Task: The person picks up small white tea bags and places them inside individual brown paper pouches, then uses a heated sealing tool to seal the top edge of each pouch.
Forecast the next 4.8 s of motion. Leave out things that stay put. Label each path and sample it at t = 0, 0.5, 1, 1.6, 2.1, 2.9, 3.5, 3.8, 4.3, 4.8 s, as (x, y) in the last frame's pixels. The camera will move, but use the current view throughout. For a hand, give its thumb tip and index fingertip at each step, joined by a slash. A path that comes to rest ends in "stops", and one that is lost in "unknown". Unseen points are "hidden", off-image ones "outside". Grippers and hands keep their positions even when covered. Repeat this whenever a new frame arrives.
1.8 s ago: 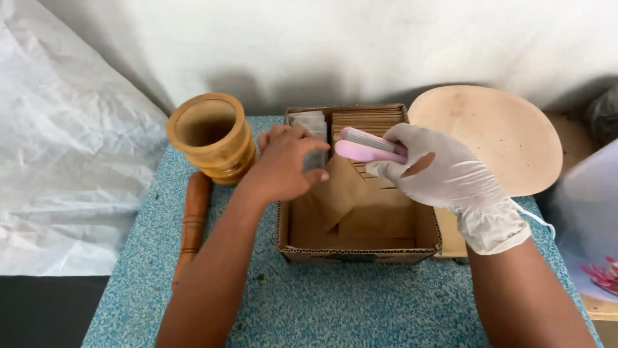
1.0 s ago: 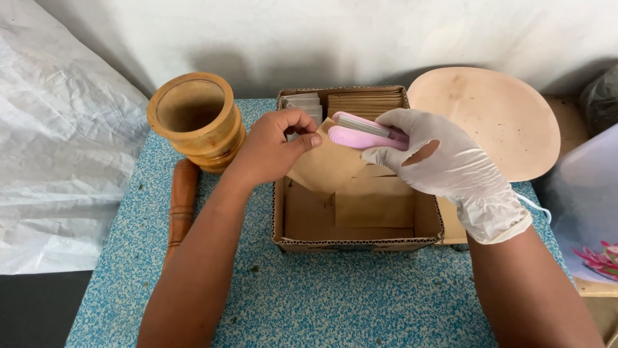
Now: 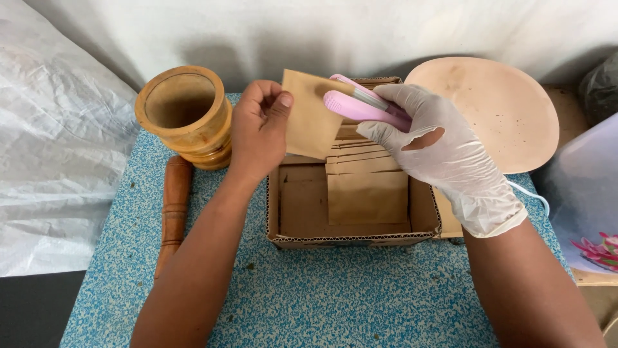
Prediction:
pink handheld heat sealer: (373, 107) (363, 112) (367, 105) (358, 135) (355, 139) stops
brown paper pouch: (313, 114) (323, 123) (320, 121) (328, 167) (329, 177) (335, 168) (330, 174) (331, 170) stops
left hand: (288, 95)/(286, 101) (305, 105)/(303, 104) (322, 145)/(309, 102) (323, 166)/(335, 153) (338, 156)/(332, 113) (342, 157)/(326, 112) (339, 158)/(315, 113) (342, 155)/(312, 115) (344, 151)/(345, 121) (348, 156)/(347, 125)
right hand: (371, 128)/(365, 101) (355, 125)/(352, 103) (363, 121)/(352, 103) (354, 144)/(352, 147) (349, 146)/(347, 150) (355, 142)/(350, 153) (353, 143)/(341, 140) (353, 144)/(346, 144) (344, 134)/(336, 143) (359, 110)/(400, 152)

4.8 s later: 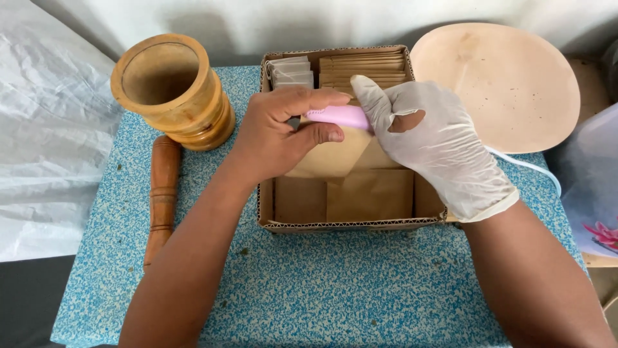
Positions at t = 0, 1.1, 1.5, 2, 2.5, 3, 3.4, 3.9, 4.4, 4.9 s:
brown paper pouch: (330, 152) (326, 158) (324, 158) (323, 164) (324, 155) stops
left hand: (344, 135)/(344, 99) (347, 143)/(346, 114) (335, 140)/(343, 103) (349, 145)/(344, 104) (346, 146)/(331, 111) (334, 146)/(331, 96) (338, 143)/(333, 100) (337, 136)/(335, 99) (339, 137)/(334, 89) (340, 136)/(338, 103)
right hand: (358, 82)/(403, 130) (349, 88)/(381, 135) (348, 92)/(381, 135) (347, 94)/(380, 133) (345, 96)/(378, 132) (348, 94)/(379, 127) (347, 95)/(378, 126) (345, 98)/(376, 124) (346, 100)/(377, 123) (344, 105)/(375, 125)

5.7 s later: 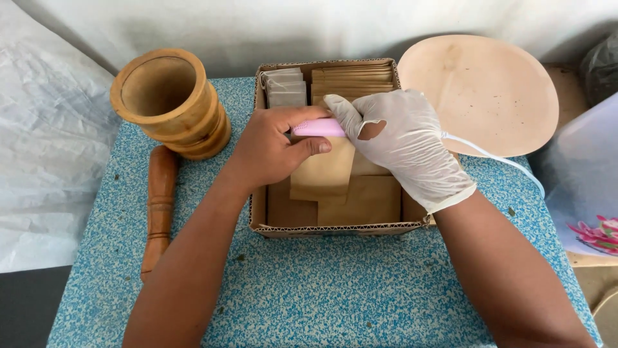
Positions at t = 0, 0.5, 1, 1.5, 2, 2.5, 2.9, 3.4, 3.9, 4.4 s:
brown paper pouch: (323, 164) (322, 165) (320, 163) (320, 162) (321, 164) (321, 168) (320, 162) (322, 154) (322, 151) (322, 164)
left hand: (332, 145)/(331, 113) (332, 146)/(332, 116) (332, 143)/(333, 110) (331, 142)/(332, 112) (332, 142)/(329, 113) (335, 149)/(329, 108) (330, 148)/(324, 115) (333, 144)/(323, 107) (319, 128)/(310, 128) (327, 135)/(312, 127)
right hand: (333, 114)/(362, 130) (333, 117)/(362, 132) (331, 119)/(359, 131) (331, 113)/(371, 135) stops

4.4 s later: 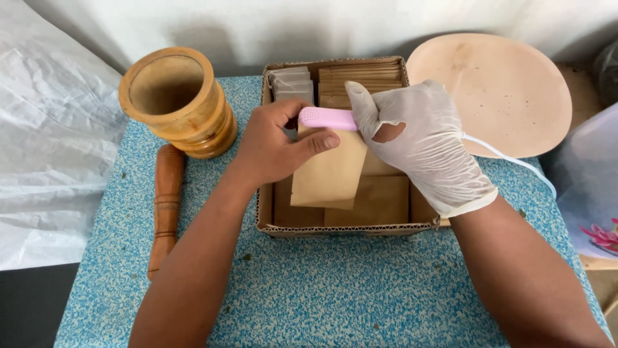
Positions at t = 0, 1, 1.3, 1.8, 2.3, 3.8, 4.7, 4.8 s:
brown paper pouch: (329, 164) (331, 155) (332, 147) stops
left hand: (335, 135)/(319, 127) (347, 135)/(329, 128) (343, 135)/(333, 125) (340, 139)/(332, 127) (339, 139)/(331, 128) stops

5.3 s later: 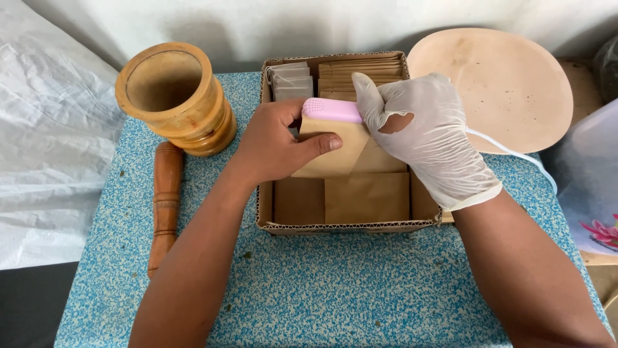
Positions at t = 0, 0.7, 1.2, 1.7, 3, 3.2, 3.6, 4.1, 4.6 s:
pink handheld heat sealer: (351, 112) (352, 113) (353, 112) (367, 109) (383, 119) (406, 119) (596, 124) outside outside
brown paper pouch: (331, 146) (331, 146) (332, 145) (342, 148) (352, 191) stops
left hand: (342, 136)/(328, 128) (341, 137)/(329, 128) (341, 137)/(329, 126) (338, 157)/(329, 106) (334, 143)/(329, 87) (343, 138)/(337, 85) (415, 138)/(422, 78) (516, 173)/(540, 147) (526, 199)/(538, 174)
right hand: (353, 77)/(396, 122) (354, 75)/(397, 122) (353, 73)/(397, 122) (368, 71)/(413, 121) (348, 146)/(360, 114) (374, 149)/(372, 93) (447, 151)/(469, 132) (530, 209)/(572, 203) (521, 227)/(567, 224)

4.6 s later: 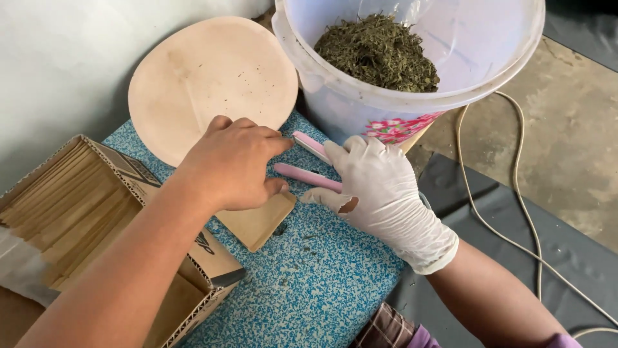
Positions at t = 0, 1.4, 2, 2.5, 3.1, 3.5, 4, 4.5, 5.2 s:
pink handheld heat sealer: (323, 168) outside stops
brown paper pouch: (176, 304) (176, 304) (149, 290) (100, 315) (158, 297) (129, 282) (154, 294) (158, 298) (130, 276)
stack of brown paper pouches: (126, 301) (126, 301) (126, 301) (126, 301) (115, 294) (88, 283) (98, 290) (96, 291) (81, 281)
left hand: (287, 183)/(288, 145) outside/(13, 318) (88, 333)/(26, 302) (44, 332)/outside (106, 346)/(99, 334) (97, 326)/(57, 316) (109, 337)/(41, 310) (95, 329)/(46, 300) (87, 317)/(36, 297)
right hand: (309, 200)/(337, 169) (114, 312)/(75, 268) (127, 300)/(96, 269) (86, 304)/(37, 276) (175, 278)/(173, 258) (148, 265)/(148, 244) (165, 275)/(115, 228) (185, 293)/(112, 247) (146, 264)/(101, 242)

